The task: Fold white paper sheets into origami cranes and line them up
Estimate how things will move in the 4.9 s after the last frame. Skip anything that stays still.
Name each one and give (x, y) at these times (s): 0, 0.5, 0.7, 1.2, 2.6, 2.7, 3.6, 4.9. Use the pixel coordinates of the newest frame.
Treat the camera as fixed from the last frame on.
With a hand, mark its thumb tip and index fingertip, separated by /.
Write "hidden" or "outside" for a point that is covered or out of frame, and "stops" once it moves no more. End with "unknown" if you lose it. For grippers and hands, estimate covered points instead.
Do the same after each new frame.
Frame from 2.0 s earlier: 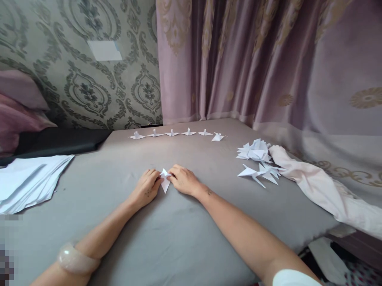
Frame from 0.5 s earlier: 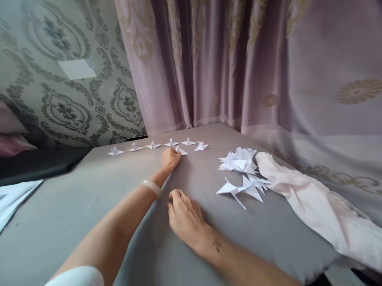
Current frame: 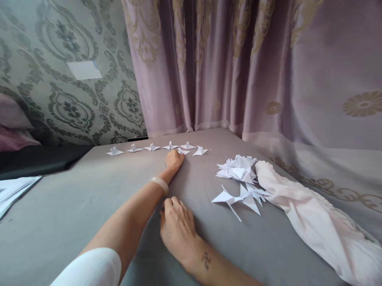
folded white origami paper: (250, 197) (250, 197) (250, 197) (250, 197) (252, 200) (253, 203) (157, 191) (144, 193)
left hand: (182, 154)/(180, 156) (182, 153)/(179, 156) (180, 154)/(179, 156) (180, 154)/(179, 155) (251, 202)/(243, 201) (260, 208)/(250, 208) (128, 201)/(130, 200) (111, 208)/(119, 204)
right hand: (168, 213)/(163, 211) (168, 212)/(164, 212) (169, 211)/(165, 212) (169, 211)/(165, 211) (265, 205)/(261, 205) (266, 210)/(261, 211) (146, 207)/(156, 195) (131, 192)/(136, 198)

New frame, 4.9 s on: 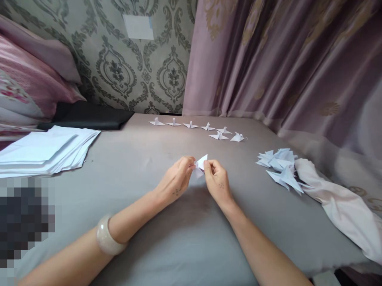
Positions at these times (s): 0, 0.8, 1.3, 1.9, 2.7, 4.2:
folded white origami paper: (201, 164) (199, 171) (202, 174) (191, 169) (189, 169) (179, 167)
left hand: (193, 170)/(196, 168) (194, 161)/(190, 165) (193, 173)/(193, 163) (187, 167)/(189, 170) (186, 168)/(191, 165) (173, 175)/(176, 165)
right hand: (204, 161)/(203, 167) (206, 169)/(203, 167) (202, 166)/(204, 168) (192, 163)/(195, 164) (194, 161)/(196, 161) (163, 171)/(166, 157)

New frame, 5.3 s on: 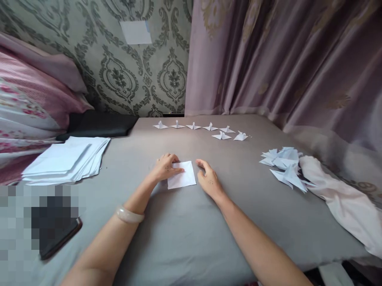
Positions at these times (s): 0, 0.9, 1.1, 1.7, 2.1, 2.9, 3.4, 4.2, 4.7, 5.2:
folded white origami paper: (181, 174) (187, 166) (186, 171) (185, 168) (185, 168) (190, 169) (184, 173) (183, 168) stops
left hand: (183, 168)/(179, 162) (177, 164)/(181, 166) (177, 174)/(181, 176) (176, 170)/(172, 175) (176, 172)/(172, 172) (188, 174)/(187, 173) (182, 171)/(181, 170) (178, 173)/(178, 176) (178, 172)/(175, 175) (179, 180)/(182, 172)
right hand: (201, 172)/(196, 161) (198, 169)/(189, 168) (198, 178)/(189, 177) (194, 169)/(198, 174) (194, 170)/(199, 173) (202, 170)/(193, 164) (200, 181)/(186, 168) (188, 171)/(188, 174) (187, 169)/(191, 173) (186, 172)/(177, 169)

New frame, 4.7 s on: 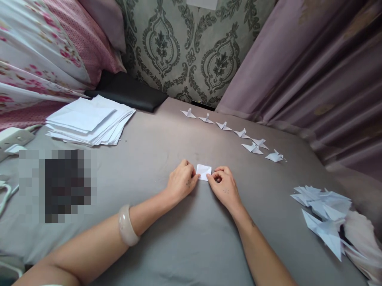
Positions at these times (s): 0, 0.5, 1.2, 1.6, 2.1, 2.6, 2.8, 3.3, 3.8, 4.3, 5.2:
left hand: (198, 175)/(194, 177) (197, 183)/(201, 174) (201, 180)/(199, 179) (193, 177)/(193, 178) (193, 171)/(192, 175) (194, 171)/(191, 174) (192, 171)/(193, 173) (189, 185)/(190, 189) (192, 175)/(193, 171) (205, 180)/(203, 179) (208, 173)/(204, 173)
right hand: (209, 174)/(211, 181) (208, 178)/(198, 171) (210, 180)/(204, 170) (208, 180)/(202, 177) (207, 172)/(206, 176) (205, 170)/(209, 176) (206, 171)/(209, 175) (210, 181)/(201, 174) (217, 181)/(207, 175) (211, 184)/(210, 172) (213, 182)/(208, 179)

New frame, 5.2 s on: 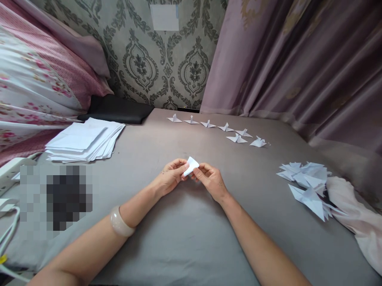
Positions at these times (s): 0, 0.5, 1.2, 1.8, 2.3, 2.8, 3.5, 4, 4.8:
left hand: (190, 164)/(189, 166) (190, 163)/(189, 159) (189, 164)/(188, 167) (189, 164)/(187, 170) (185, 165)/(181, 157) unknown
right hand: (194, 170)/(192, 170) (196, 168)/(195, 171) (202, 166)/(203, 159) (198, 169)/(196, 161) (202, 171)/(195, 172) (196, 177)/(191, 174) (198, 174)/(196, 174) (199, 170)/(198, 172) (199, 175)/(190, 175)

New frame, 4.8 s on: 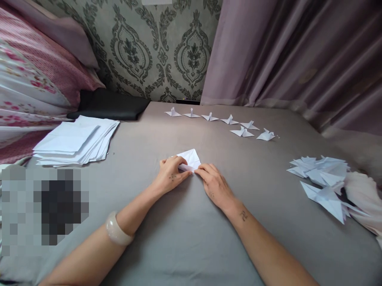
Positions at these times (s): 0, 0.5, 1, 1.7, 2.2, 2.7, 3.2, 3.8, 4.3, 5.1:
left hand: (189, 170)/(187, 167) (184, 165)/(188, 158) (190, 173)/(194, 173) (196, 183)/(201, 172) (191, 172)/(191, 172) (187, 172)/(190, 173) (193, 170)/(190, 173) (181, 169)/(188, 168) (191, 171)/(193, 169) (197, 182)/(204, 172)
right hand: (202, 175)/(192, 175) (200, 175)/(190, 173) (204, 177)/(193, 177) (211, 172)/(204, 174) (201, 170)/(201, 170) (206, 172)/(203, 173) (203, 171)/(203, 173) (204, 174)/(194, 174) (203, 177)/(196, 179) (216, 174)/(207, 176)

